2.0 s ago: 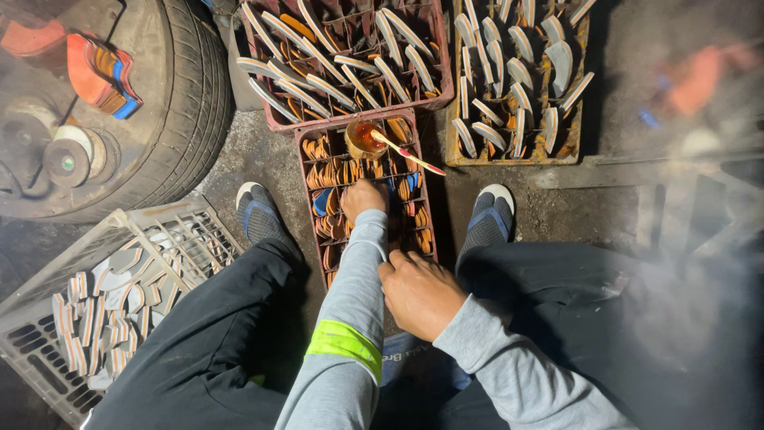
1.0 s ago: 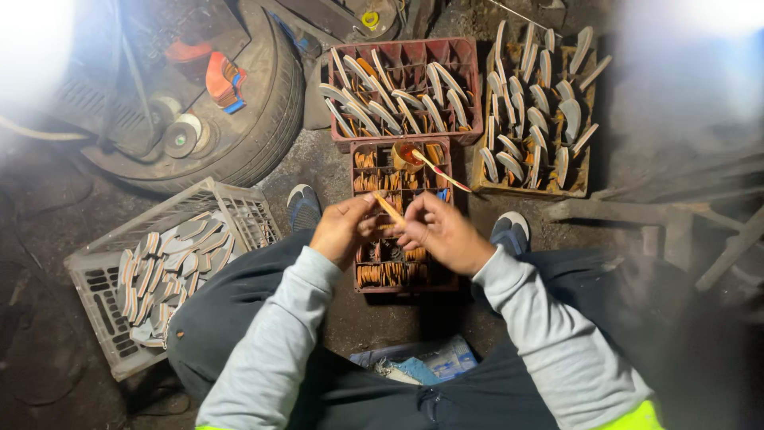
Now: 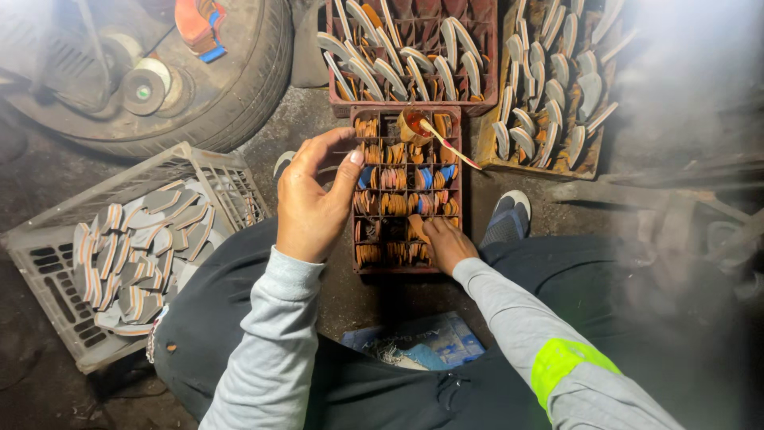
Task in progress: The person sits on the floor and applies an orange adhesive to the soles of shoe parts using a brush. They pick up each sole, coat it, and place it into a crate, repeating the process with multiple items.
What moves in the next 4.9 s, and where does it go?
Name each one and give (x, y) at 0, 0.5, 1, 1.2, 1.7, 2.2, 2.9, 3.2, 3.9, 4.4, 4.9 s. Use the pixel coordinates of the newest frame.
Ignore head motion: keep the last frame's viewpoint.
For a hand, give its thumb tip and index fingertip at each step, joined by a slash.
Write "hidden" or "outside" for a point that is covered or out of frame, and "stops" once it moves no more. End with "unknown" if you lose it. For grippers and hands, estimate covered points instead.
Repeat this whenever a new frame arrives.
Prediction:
curved gray and orange sole piece: hidden hidden hidden hidden (424, 193) (438, 241) (429, 182) (423, 210) hidden hidden (437, 219)
left hand: (359, 154)/(351, 132) (374, 165)/(365, 141) (380, 170)/(370, 148) (385, 171)/(373, 151) (392, 179)/(382, 163) (443, 208)/(450, 220) (414, 169)/(418, 149) (417, 177)/(406, 145) (387, 176)/(366, 134) (391, 180)/(376, 149) (409, 217)/(412, 202)
right hand: (429, 247)/(428, 230) (432, 254)/(425, 232) (414, 199)/(424, 199) (415, 202)/(422, 204) (437, 186)/(447, 188) (468, 214)/(465, 213) (433, 218)/(445, 203) (432, 227)/(444, 212) (435, 257)/(424, 241) (433, 252)/(425, 237) (441, 240)/(442, 221)

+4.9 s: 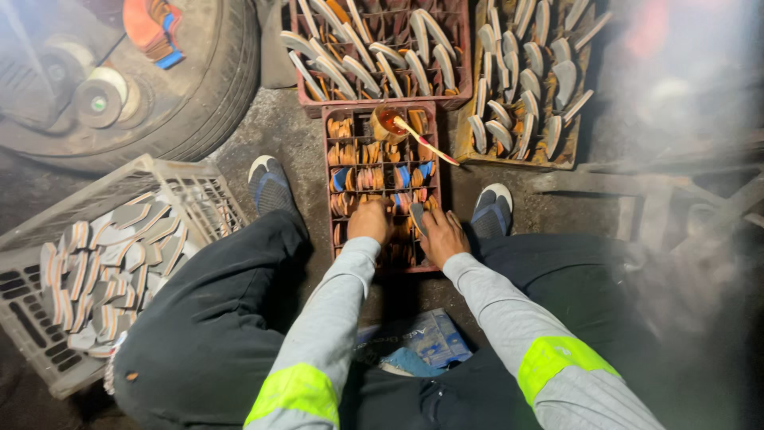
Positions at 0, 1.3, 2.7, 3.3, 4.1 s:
curved gray and orange sole piece: (418, 216) (422, 197) stops
left hand: (389, 215)/(391, 200) (381, 208)/(386, 194) (379, 209)/(385, 199) (382, 209)/(378, 210) (390, 206)/(378, 211)
right hand: (423, 238)/(423, 218) (421, 223)/(426, 205) (421, 221)/(424, 204) (421, 227)/(424, 205) (421, 227)/(425, 204)

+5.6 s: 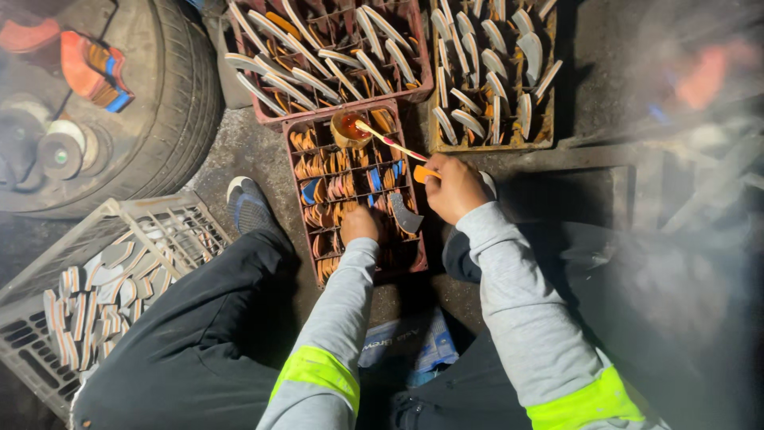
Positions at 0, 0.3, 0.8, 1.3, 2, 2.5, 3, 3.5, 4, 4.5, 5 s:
curved orange sole piece: (425, 174) (418, 175) (401, 179) (364, 235) (363, 233) (358, 246) (409, 195) (407, 207) (407, 209) (406, 209) (388, 222)
left hand: (375, 211)/(367, 216) (374, 210)/(365, 214) (374, 205)/(350, 204) (333, 219)/(335, 223) (336, 207)/(337, 188) (335, 216)/(342, 196) (336, 217)/(312, 182) (310, 239)/(296, 214) (310, 236)/(299, 217) stops
right hand: (428, 175)/(429, 170) (420, 176)/(422, 171) (412, 178)/(412, 173) (363, 237)/(355, 207) (386, 231)/(366, 229) (356, 273)/(365, 244) (403, 212)/(412, 197) (406, 232)/(411, 211) (407, 231)/(413, 218) (410, 233)/(411, 216) (399, 240)/(392, 228)

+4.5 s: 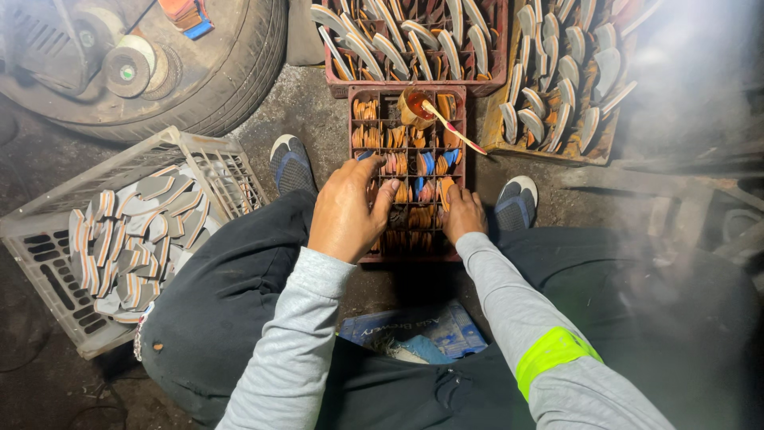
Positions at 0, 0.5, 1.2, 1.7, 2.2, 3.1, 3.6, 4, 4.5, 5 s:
curved orange sole piece: (446, 191) (427, 200) (427, 199) (440, 210) stops
left hand: (393, 182)/(376, 161) (387, 181)/(370, 163) (388, 181)/(372, 176) (385, 181)/(373, 183) (383, 179)/(373, 181) (397, 193)/(392, 187) (391, 177)/(375, 161) (388, 180)/(370, 160) (391, 186)/(374, 164) (388, 203)/(396, 175)
right hand: (445, 215)/(451, 198) (435, 220)/(431, 206) (429, 220)/(436, 196) (498, 186)/(506, 161) (469, 190)/(475, 164) (433, 206)/(430, 202) (439, 222)/(441, 208) (432, 226)/(438, 206) (439, 221)/(437, 208) (433, 185)/(448, 167)

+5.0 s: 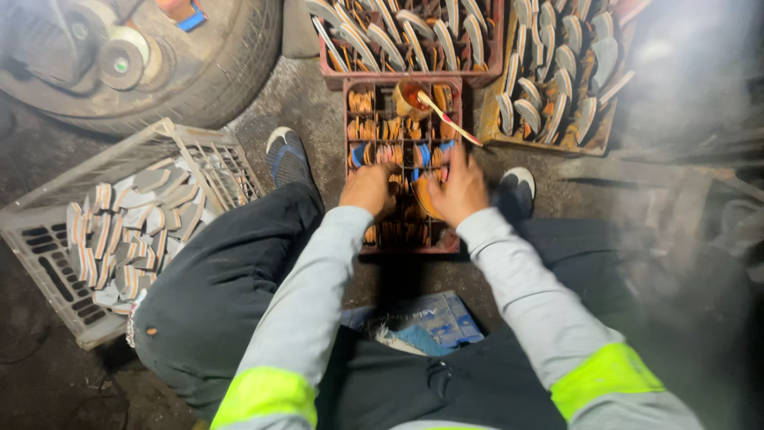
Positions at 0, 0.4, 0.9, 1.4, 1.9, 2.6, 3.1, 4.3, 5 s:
left hand: (388, 193)/(396, 166) (390, 213)/(399, 176) (368, 186)/(370, 173) (395, 195)/(385, 187) (390, 192)/(381, 189) (391, 188)/(383, 188) (384, 197)/(387, 187) (393, 196)/(386, 200) (396, 204)/(390, 197)
right hand: (432, 174)/(446, 157) (509, 178)/(519, 152) (494, 189)/(499, 161) (488, 198)/(490, 172) (483, 199)/(487, 173) (482, 201)/(483, 173) (485, 199)/(486, 172) (486, 196)/(486, 171) (479, 200)/(481, 177)

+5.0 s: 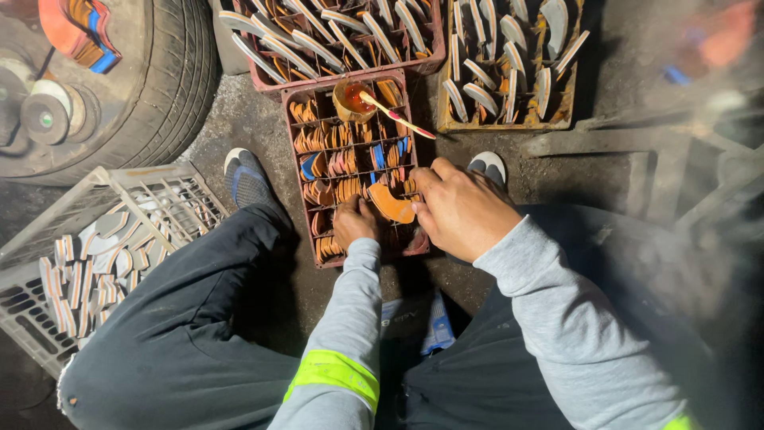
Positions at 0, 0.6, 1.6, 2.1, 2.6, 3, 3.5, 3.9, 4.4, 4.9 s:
curved orange sole piece: (390, 204) (390, 204) (408, 205) (403, 213) (369, 206) hidden hidden hidden (397, 179) (392, 197)
left hand: (362, 202)/(355, 196) (355, 194)/(350, 188) (395, 202)/(404, 188) (389, 210)/(384, 211) (363, 201)/(369, 189) (362, 212)/(376, 195) (364, 217)/(377, 207) (397, 215)/(402, 179) (365, 179)/(355, 158) (364, 198)/(341, 208)
right hand: (417, 207)/(418, 180) (418, 206)/(419, 179) (453, 162)/(456, 137) (450, 162)/(453, 137) (446, 165)/(450, 137) (445, 170)/(450, 140) (439, 172)/(444, 142) (442, 168)/(444, 137) (416, 183)/(412, 167) (409, 211)/(406, 186)

